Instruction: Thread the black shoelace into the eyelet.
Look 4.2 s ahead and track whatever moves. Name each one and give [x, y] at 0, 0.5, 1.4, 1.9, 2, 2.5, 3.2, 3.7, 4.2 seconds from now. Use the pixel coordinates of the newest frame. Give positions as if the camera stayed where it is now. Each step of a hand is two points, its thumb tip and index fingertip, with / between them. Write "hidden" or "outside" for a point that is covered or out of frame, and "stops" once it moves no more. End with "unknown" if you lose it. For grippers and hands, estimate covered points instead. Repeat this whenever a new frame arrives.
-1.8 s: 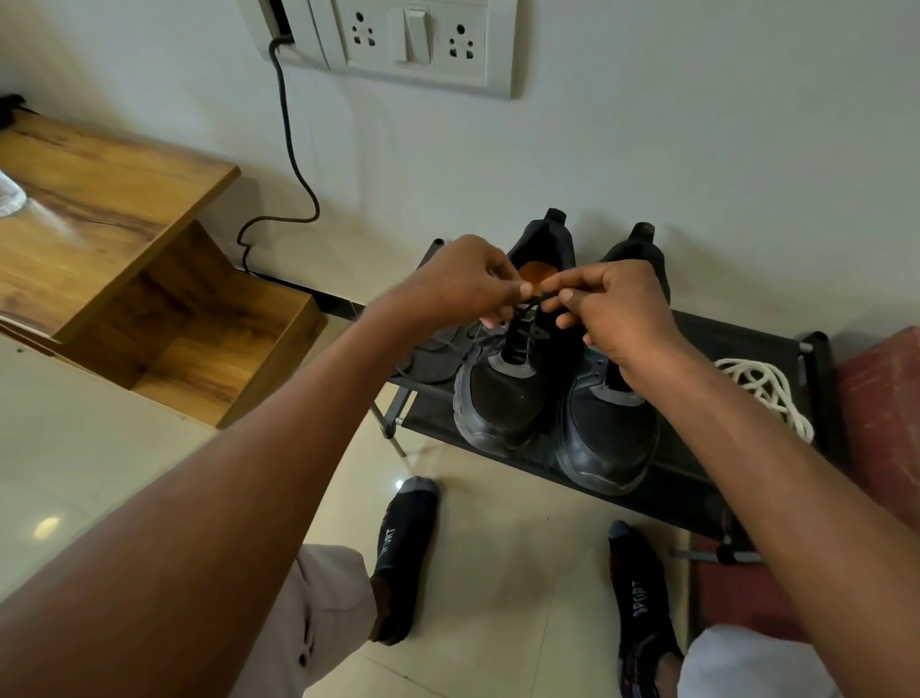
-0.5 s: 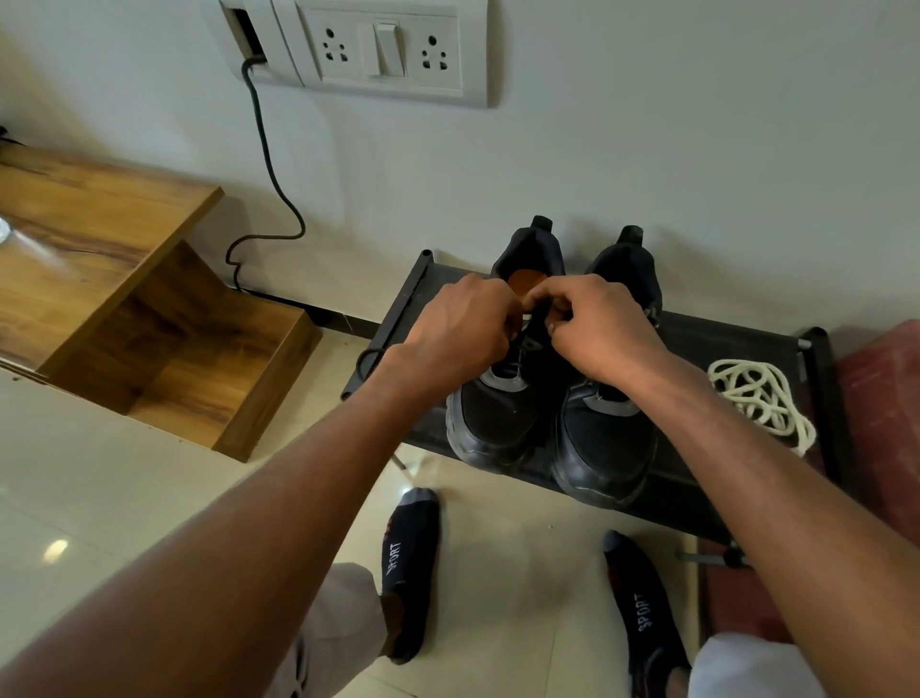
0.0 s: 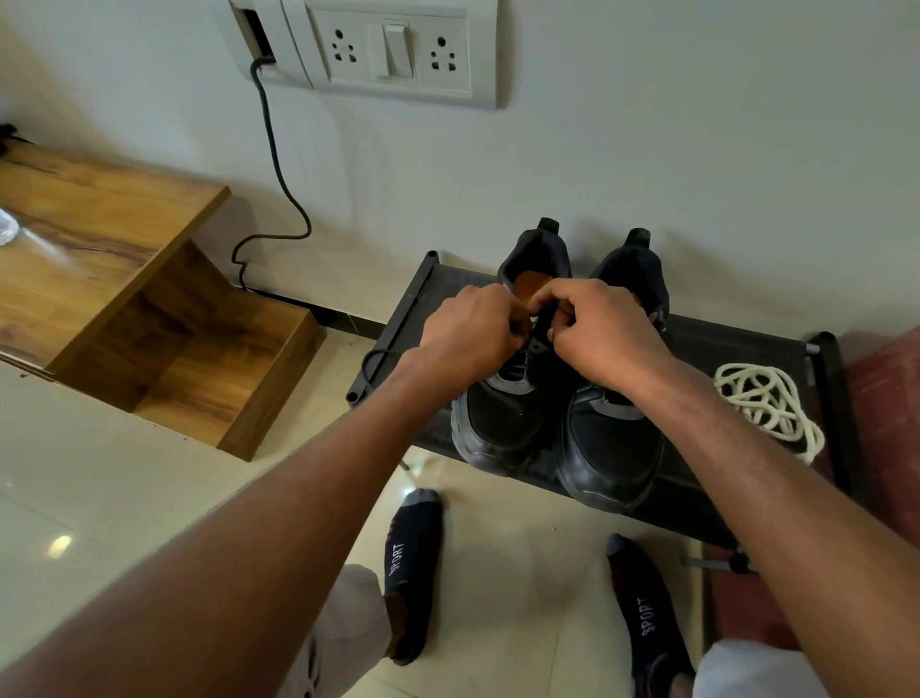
black shoelace: [520, 345] [522, 346] [519, 348] [520, 345] [521, 344] [585, 270] [591, 240] [520, 342] [518, 346]
left hand: [512, 333]/[527, 333] [519, 334]/[529, 332] [521, 333]/[528, 322] [499, 332]/[527, 334] [488, 331]/[524, 334] [479, 319]/[529, 319] [475, 313]/[528, 309] [485, 330]/[512, 298] [479, 342]/[475, 343]
right hand: [561, 327]/[528, 305] [555, 327]/[526, 304] [555, 326]/[525, 302] [539, 340]/[550, 320] [535, 344]/[546, 342] [680, 180]/[671, 184] [609, 186]/[604, 189] [527, 353]/[545, 337] [569, 341]/[559, 345]

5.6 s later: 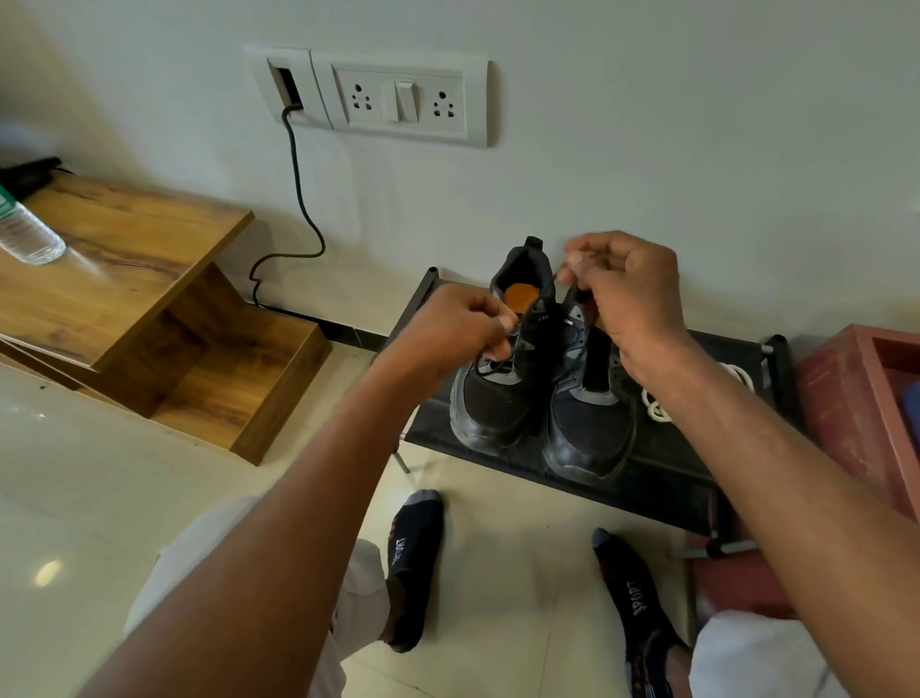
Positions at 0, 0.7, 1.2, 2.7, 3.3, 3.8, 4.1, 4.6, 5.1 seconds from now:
black shoelace: [529, 328] [532, 271] [510, 310] [501, 339] stops
left hand: [506, 324]/[512, 326] [515, 250]/[525, 289] [513, 266]/[502, 278] [458, 317]/[501, 294] [460, 321]/[500, 290] [466, 312]/[474, 288] [472, 325]/[479, 316] [475, 331]/[481, 327] [487, 327]/[482, 325]
right hand: [573, 257]/[566, 250] [580, 268]/[547, 260] [519, 292]/[511, 285] [508, 317]/[501, 317] [507, 317]/[504, 308] [505, 320]/[501, 310] [505, 320]/[496, 322] [506, 320]/[503, 320] [509, 324]/[504, 319]

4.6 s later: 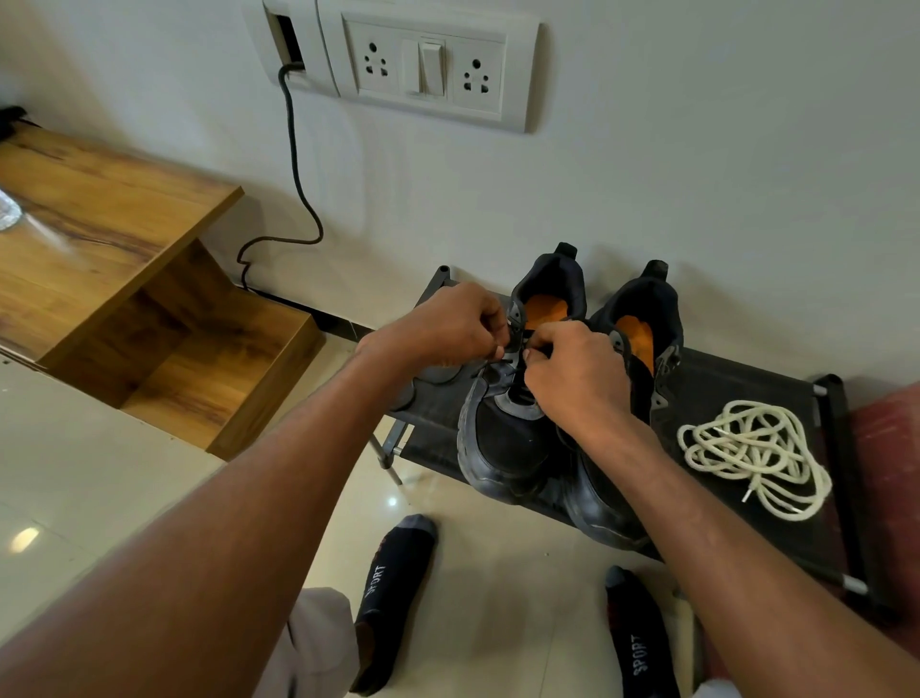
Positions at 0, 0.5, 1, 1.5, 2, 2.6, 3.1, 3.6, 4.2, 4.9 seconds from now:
black shoelace: [520, 354] [521, 358] [523, 355] [528, 260] [472, 304] [524, 262] [529, 284] [506, 239] [444, 302] [649, 236]
left hand: [494, 351]/[501, 347] [509, 348]/[503, 346] [513, 344]/[502, 339] [524, 120]/[522, 127] [490, 218]/[496, 218] [558, 254]/[548, 284] [536, 297]/[552, 306] [493, 160]/[513, 172] [416, 273]/[436, 274] [578, 247]/[566, 297]
right hand: [532, 342]/[527, 341] [536, 347]/[529, 340] [538, 339]/[530, 326] [526, 335]/[522, 306] [498, 347]/[495, 319] [553, 218]/[553, 207] [551, 233]/[547, 219] [554, 298]/[528, 296] [499, 363]/[513, 369] [694, 224]/[678, 213]

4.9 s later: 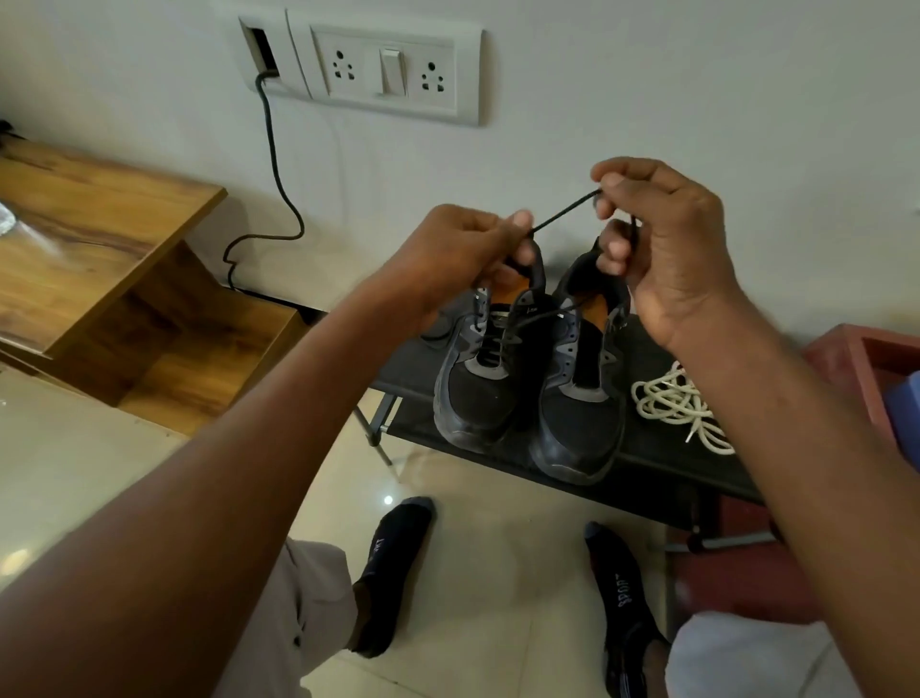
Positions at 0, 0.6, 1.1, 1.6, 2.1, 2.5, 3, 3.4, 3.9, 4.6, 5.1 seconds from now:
black shoelace: [575, 206] [499, 331] [494, 322] [498, 287] [505, 290] [494, 318] [498, 336] [497, 337] [497, 334] [503, 334] [501, 316]
left hand: [518, 219]/[513, 264] [485, 316]/[467, 322] [477, 279]/[458, 293] [472, 280]/[465, 296] [489, 299]/[490, 302] [486, 293]/[488, 299] [485, 316]/[500, 318] [490, 321]/[505, 324] [500, 321]/[511, 312] [491, 322]/[505, 327] [498, 286]/[511, 284]
right hand: [609, 194]/[596, 185] [546, 323]/[525, 320] [522, 310]/[504, 303] [547, 276]/[533, 269] [531, 277]/[525, 266] [532, 305]/[502, 278] [535, 319]/[509, 295] [533, 323]/[509, 298] [536, 322]/[510, 290] [520, 328]/[524, 324] [522, 290]/[524, 298]

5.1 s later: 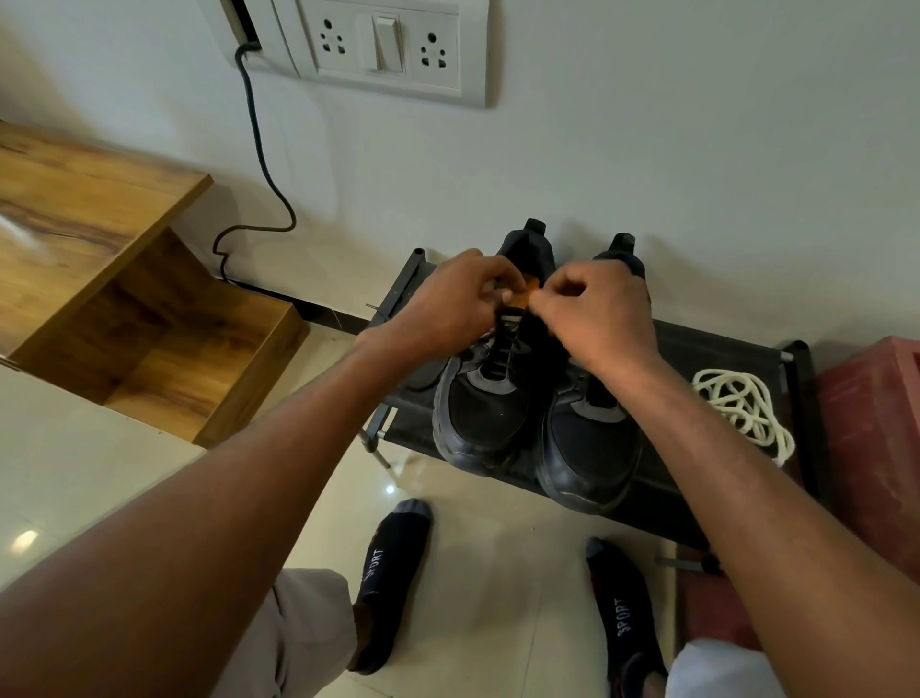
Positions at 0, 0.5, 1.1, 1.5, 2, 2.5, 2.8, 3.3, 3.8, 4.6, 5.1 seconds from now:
black shoelace: [507, 325] [502, 337] [535, 327] [508, 338] [512, 327] [502, 284] [557, 280] [511, 301] [503, 289] [498, 324] [493, 329]
left hand: [505, 290]/[520, 288] [485, 296]/[510, 286] [471, 303]/[516, 289] [475, 325]/[511, 291] [465, 320]/[463, 277] [491, 206]/[492, 211] [544, 290]/[535, 308] [512, 264]/[507, 273] [488, 264]/[490, 274] [455, 310]/[503, 284] [453, 311]/[495, 279]
right hand: [532, 296]/[533, 306] [535, 335]/[547, 332] [566, 247]/[562, 250] [553, 316]/[561, 334] [586, 299]/[590, 307] [520, 291]/[526, 274] [577, 262]/[568, 256] [528, 289]/[525, 282] [525, 283]/[510, 275] [510, 303]/[507, 304] [502, 299]/[493, 304]

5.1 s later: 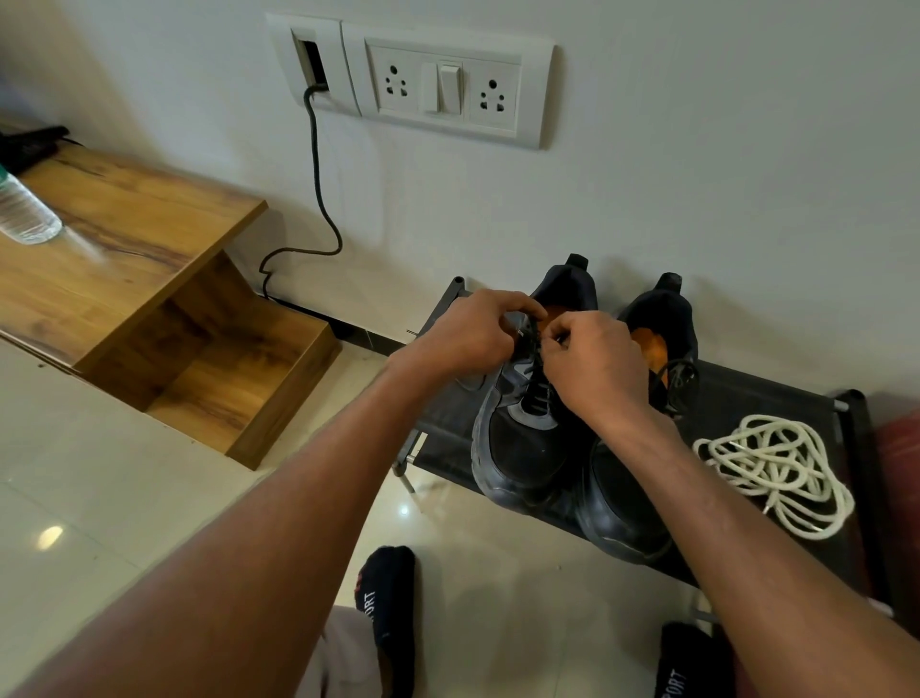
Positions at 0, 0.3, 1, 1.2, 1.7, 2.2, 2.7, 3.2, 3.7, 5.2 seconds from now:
black shoelace: [536, 363] [534, 360] [533, 348] [526, 295] [536, 328] [537, 359] [507, 307] [486, 346] [540, 340] [558, 342]
left hand: [497, 343]/[540, 313] [503, 345]/[512, 333] [522, 307]/[522, 310] [499, 210]/[506, 216] [544, 275]/[531, 288] [535, 349]/[503, 353] [507, 245]/[497, 264] [493, 279]/[485, 291] [546, 270]/[556, 280] [564, 315]/[562, 315]
right hand: [547, 333]/[537, 338] [545, 332]/[542, 327] [541, 348]/[539, 330] [556, 331]/[548, 315] [575, 341]/[563, 321] [593, 355]/[561, 326] [582, 327]/[559, 325] [511, 349]/[531, 359] [546, 329]/[541, 326] [583, 304]/[580, 306]

